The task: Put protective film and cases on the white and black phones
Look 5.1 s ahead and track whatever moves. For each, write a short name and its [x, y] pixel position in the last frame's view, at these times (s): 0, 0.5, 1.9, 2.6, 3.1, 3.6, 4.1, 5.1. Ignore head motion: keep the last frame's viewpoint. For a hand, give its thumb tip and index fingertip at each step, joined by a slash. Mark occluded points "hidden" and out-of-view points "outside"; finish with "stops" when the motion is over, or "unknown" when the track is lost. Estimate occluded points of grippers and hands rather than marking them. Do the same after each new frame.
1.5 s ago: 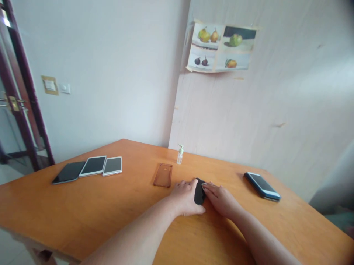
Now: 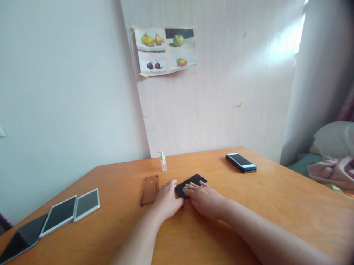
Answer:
left hand: [181, 199]/[178, 183] [182, 200]/[178, 183] [183, 198]/[175, 177] [185, 200]/[174, 176] [185, 199]/[175, 178] [185, 200]/[180, 185] [185, 200]/[182, 187] [185, 200]/[182, 189]
right hand: [194, 198]/[184, 191] [189, 196]/[184, 193] [182, 191]/[176, 188] [191, 182]/[190, 176] [190, 185]/[189, 178] [194, 189]/[191, 182] [200, 194]/[194, 184] [203, 196]/[197, 186]

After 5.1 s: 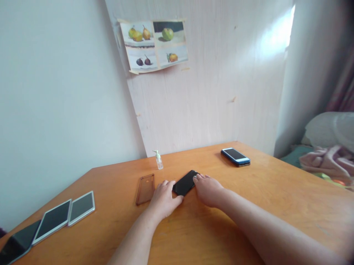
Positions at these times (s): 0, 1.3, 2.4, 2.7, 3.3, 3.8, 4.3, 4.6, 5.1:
left hand: [181, 197]/[178, 186] [180, 198]/[178, 184] [184, 197]/[177, 185] [183, 196]/[176, 191] [185, 201]/[178, 193] [187, 202]/[176, 183] [187, 203]/[172, 176] [185, 200]/[171, 175] [183, 198]/[171, 176]
right hand: [198, 192]/[193, 183] [196, 189]/[189, 185] [190, 184]/[188, 179] [186, 188]/[182, 184] [192, 183]/[190, 179] [189, 182]/[187, 179] [183, 187]/[181, 184] [178, 193]/[175, 190] [178, 195]/[174, 191]

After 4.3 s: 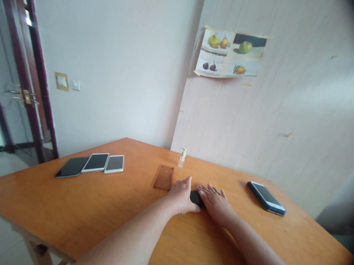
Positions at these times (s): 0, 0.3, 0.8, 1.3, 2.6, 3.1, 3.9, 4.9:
black phone: [201, 197] [208, 195] [208, 194] [207, 194] [204, 198] [205, 197] [207, 197] [208, 195]
left hand: [199, 211]/[192, 178] [197, 207]/[191, 177] [197, 205]/[192, 177] [197, 206]/[192, 179] [197, 210]/[195, 189] [198, 210]/[194, 198] [196, 205]/[195, 198] [198, 206]/[195, 192]
right hand: [200, 194]/[197, 189] [196, 197]/[190, 192] [195, 199]/[190, 192] [197, 204]/[191, 196] [210, 207]/[210, 195] [212, 213]/[215, 195] [206, 221]/[201, 207] [200, 202]/[194, 196]

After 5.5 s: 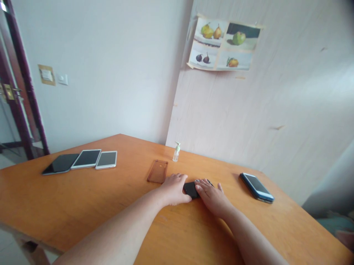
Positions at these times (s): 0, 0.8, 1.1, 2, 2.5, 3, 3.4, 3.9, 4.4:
black phone: [195, 188] [197, 188] [196, 189] [197, 187] [195, 186] [198, 181] [196, 182] [198, 181] [206, 182]
left hand: [190, 199]/[188, 183] [190, 198]/[187, 175] [190, 200]/[188, 175] [192, 195]/[184, 188] [188, 195]/[186, 185] [188, 189]/[191, 177] [187, 186]/[190, 180] [189, 187]/[191, 181] [190, 186]/[192, 184]
right hand: [197, 187]/[194, 183] [192, 188]/[188, 184] [201, 186]/[199, 182] [200, 191]/[196, 188] [204, 186]/[201, 179] [203, 180]/[199, 177] [205, 179]/[202, 181] [202, 180]/[199, 183] [198, 182]/[195, 184]

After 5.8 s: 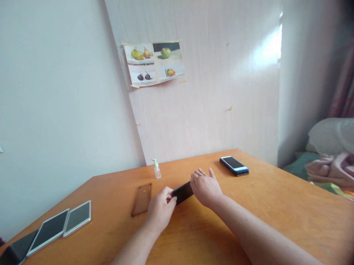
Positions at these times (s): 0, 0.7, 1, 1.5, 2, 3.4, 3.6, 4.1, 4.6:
black phone: [184, 192] [187, 188] [183, 192] [183, 192] [184, 192] [190, 201] [190, 201] [191, 201] [193, 200]
small cleaning wipe: hidden hidden hidden hidden hidden [197, 190] [197, 190] [197, 191] [199, 181]
left hand: [176, 199]/[175, 198] [174, 199]/[175, 198] [175, 197]/[175, 197] [175, 198]/[175, 198] [174, 198]/[174, 198] [183, 215]/[182, 210] [182, 215]/[183, 208] [183, 214]/[184, 207] [184, 213]/[182, 196]
right hand: [191, 179]/[190, 183] [178, 195]/[175, 185] [190, 181]/[187, 177] [189, 185]/[184, 180] [192, 184]/[188, 187] [199, 187]/[196, 187] [199, 188]/[197, 190] [199, 188]/[196, 189] [199, 180]/[200, 179]

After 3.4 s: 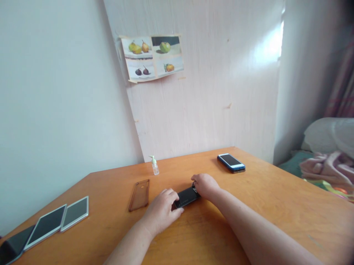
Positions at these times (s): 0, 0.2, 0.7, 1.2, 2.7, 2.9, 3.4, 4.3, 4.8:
small cleaning wipe: [194, 186] [194, 186] [194, 187] [196, 178] hidden hidden hidden hidden hidden
left hand: [180, 210]/[179, 205] [179, 210]/[180, 204] [179, 209]/[181, 202] [180, 209]/[179, 192] [182, 210]/[173, 186] [183, 212]/[174, 187] [183, 212]/[176, 194] [180, 211]/[176, 202] [181, 211]/[176, 202]
right hand: [196, 184]/[193, 183] [196, 185]/[194, 186] [196, 185]/[193, 186] [196, 176]/[198, 176] [184, 199]/[179, 193] [191, 191]/[189, 185] [195, 193]/[191, 186] [199, 195]/[192, 189] [201, 195]/[195, 193]

